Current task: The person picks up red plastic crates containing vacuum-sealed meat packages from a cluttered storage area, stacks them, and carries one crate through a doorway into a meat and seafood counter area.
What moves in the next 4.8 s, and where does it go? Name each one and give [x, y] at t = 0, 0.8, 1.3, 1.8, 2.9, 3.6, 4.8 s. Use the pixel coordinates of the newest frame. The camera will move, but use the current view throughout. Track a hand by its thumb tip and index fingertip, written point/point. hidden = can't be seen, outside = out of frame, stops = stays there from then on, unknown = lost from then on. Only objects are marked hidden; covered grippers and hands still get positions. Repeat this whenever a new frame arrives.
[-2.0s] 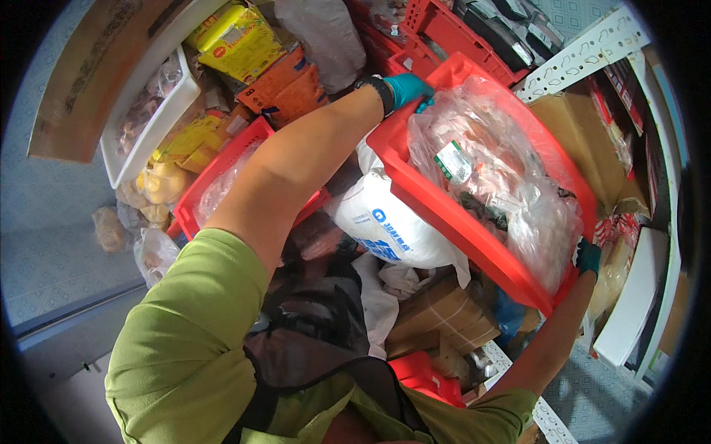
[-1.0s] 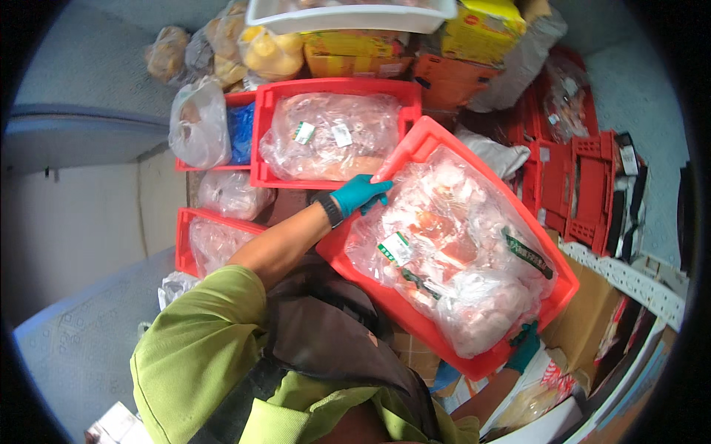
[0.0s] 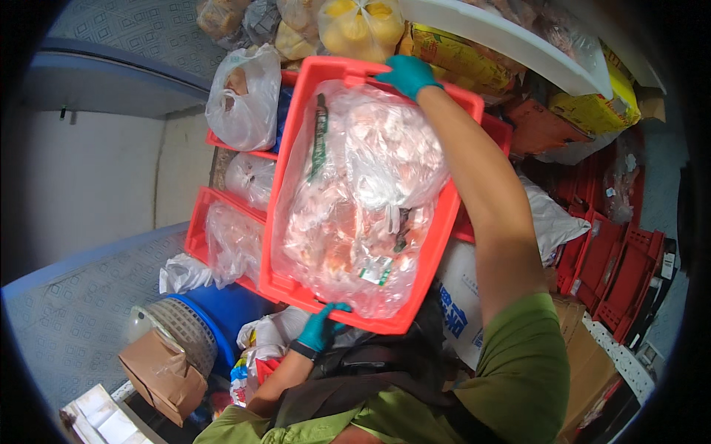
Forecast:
red crate with labelled meat packages: [364, 194] [343, 180] [359, 192] [375, 155] [363, 145] [244, 260] [244, 260]
clear bag of pale meat pieces: [391, 147] [349, 132] [336, 135] [334, 126] stops
left hand: [328, 305]/[340, 306] [319, 85]/[305, 72] [297, 84]/[291, 93] [272, 112]/[274, 127] [283, 124]/[291, 141] [294, 129]/[297, 141] [371, 408]/[379, 399]
right hand: [381, 79]/[389, 71] [413, 278]/[406, 288] [414, 293]/[407, 289] [504, 166]/[496, 176] [409, 133]/[423, 115] [342, 126]/[348, 92] [237, 238]/[241, 241]

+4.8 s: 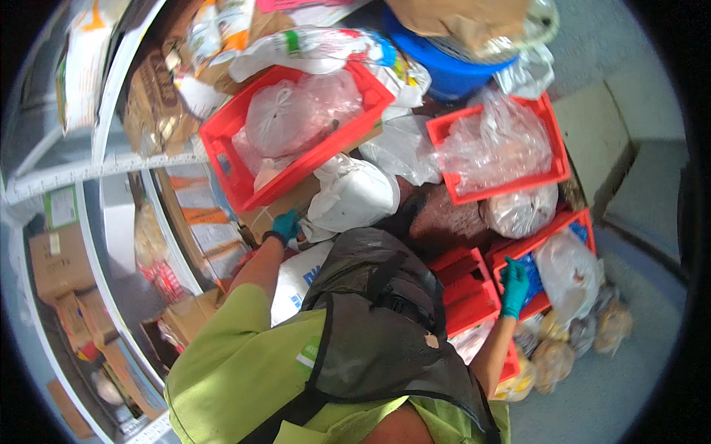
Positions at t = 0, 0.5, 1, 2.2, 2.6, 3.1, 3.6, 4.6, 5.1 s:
red crate with round knotted meat bag: [294, 131] [294, 131] [295, 130] [463, 296] [465, 333] [473, 288] [488, 335] [483, 345] [473, 350]
left hand: [293, 208]/[299, 218] [212, 176]/[220, 179] [222, 170]/[224, 170] [428, 119]/[428, 138] [477, 167]/[471, 176] [442, 187]/[437, 192] [406, 261]/[398, 266] [529, 245]/[528, 239] [502, 255]/[501, 245]
right hand: [511, 267]/[508, 261] [409, 124]/[405, 117] [368, 75]/[373, 64] [457, 395]/[446, 390] [444, 422]/[438, 417] [426, 410]/[427, 415] [490, 387]/[497, 398] [399, 397]/[405, 389] [398, 403]/[403, 392]

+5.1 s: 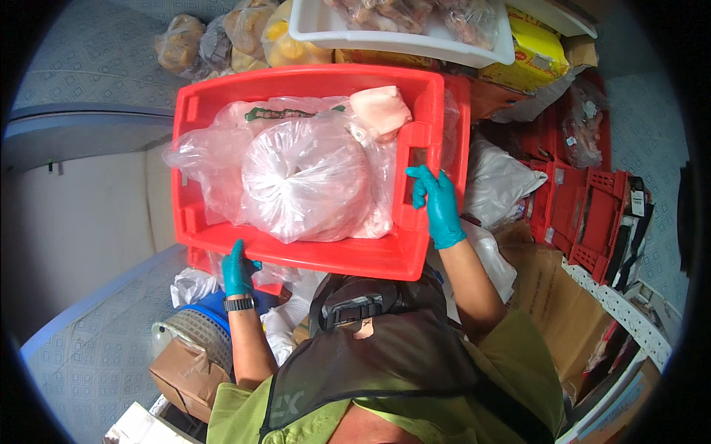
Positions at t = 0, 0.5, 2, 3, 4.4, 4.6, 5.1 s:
red crate with round knotted meat bag: [306, 169] [269, 178] [258, 174] [269, 184] [350, 146] [342, 141] [346, 147]
clear bag of pale meat pieces: [336, 98] [336, 98] [232, 141] [216, 106] [307, 75] [313, 72] [315, 72]
left hand: [240, 242]/[242, 241] [205, 225]/[200, 221] [200, 211]/[193, 209] [211, 244]/[216, 248] [266, 214]/[265, 212] [263, 210]/[261, 207] [264, 208]/[263, 206]
right hand: [422, 170]/[407, 177] [340, 256]/[332, 250] [220, 39]/[215, 51] [350, 216]/[345, 232] [477, 127]/[474, 137] [476, 131]/[475, 140] [480, 138]/[477, 147]

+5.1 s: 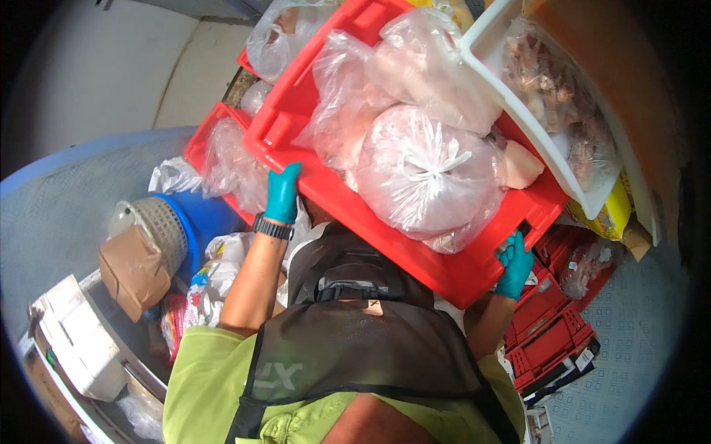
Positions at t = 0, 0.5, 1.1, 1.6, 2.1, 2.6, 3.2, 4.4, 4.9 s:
red crate with round knotted meat bag: [405, 150] [422, 156] [423, 158] [397, 154] [379, 135] stops
left hand: [297, 166]/[297, 162] [293, 167]/[290, 158] [296, 168]/[295, 162] [303, 163]/[309, 163] [247, 177]/[257, 179] [238, 212]/[248, 214] [209, 185]/[218, 189] [158, 107]/[162, 109] [165, 132]/[169, 133]
right hand: [521, 234]/[513, 239] [519, 239]/[513, 242] [524, 242]/[516, 243] [418, 207]/[449, 174] [434, 188]/[455, 165] [297, 78]/[300, 59] [291, 94]/[295, 91] [156, 1]/outside outside

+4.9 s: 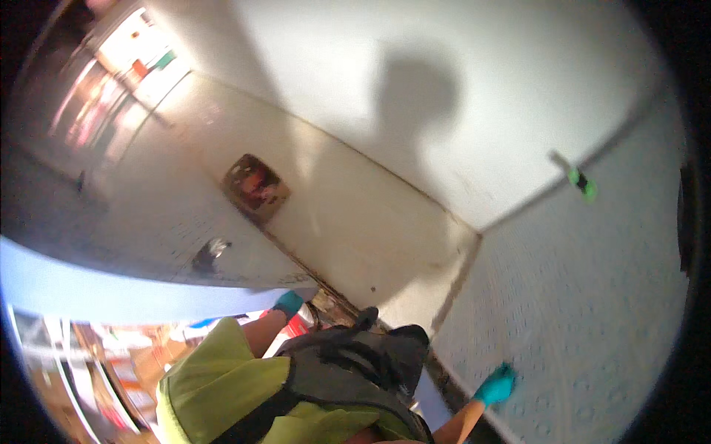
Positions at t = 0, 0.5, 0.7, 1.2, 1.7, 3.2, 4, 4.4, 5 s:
red crate with meat in loose plastic: [298, 323] [298, 323] [298, 323] [298, 323] [298, 323] [313, 325] [328, 312] [334, 307] [349, 288]
left hand: [297, 299]/[297, 300] [336, 314]/[331, 314] [342, 321]/[340, 323] [338, 337]/[340, 338] [387, 346]/[389, 341] [344, 355]/[348, 363] [383, 322]/[382, 326] [391, 316]/[389, 320] [372, 256]/[375, 255]
right hand: [506, 367]/[508, 370] [465, 308]/[464, 310] [469, 297]/[468, 299] [391, 245]/[391, 247] [289, 329]/[294, 332] [350, 309]/[355, 312] [370, 285]/[376, 290] [378, 278]/[381, 284] [336, 236]/[339, 238]

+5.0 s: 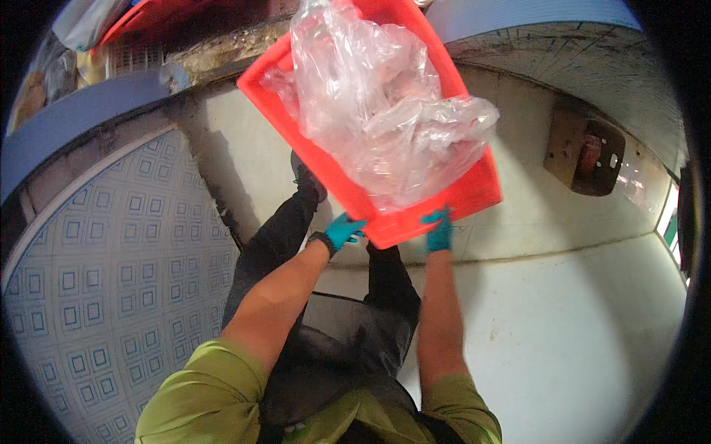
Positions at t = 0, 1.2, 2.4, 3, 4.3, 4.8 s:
red crate with meat in loose plastic: [372, 117] [510, 164] [510, 164] [510, 164] [510, 164] [495, 180]
blue patterned door with green knob: [122, 289] [122, 289] [154, 393] [114, 311] hidden hidden
left hand: [366, 222]/[364, 217] [270, 371]/[279, 358] outside [366, 397]/[367, 387] [416, 211]/[425, 219] [397, 198]/[400, 183]
right hand: [445, 206]/[438, 205] [486, 220]/[479, 217] [506, 244]/[503, 245] [518, 256]/[515, 259] [482, 227]/[478, 231] [447, 221]/[444, 220]

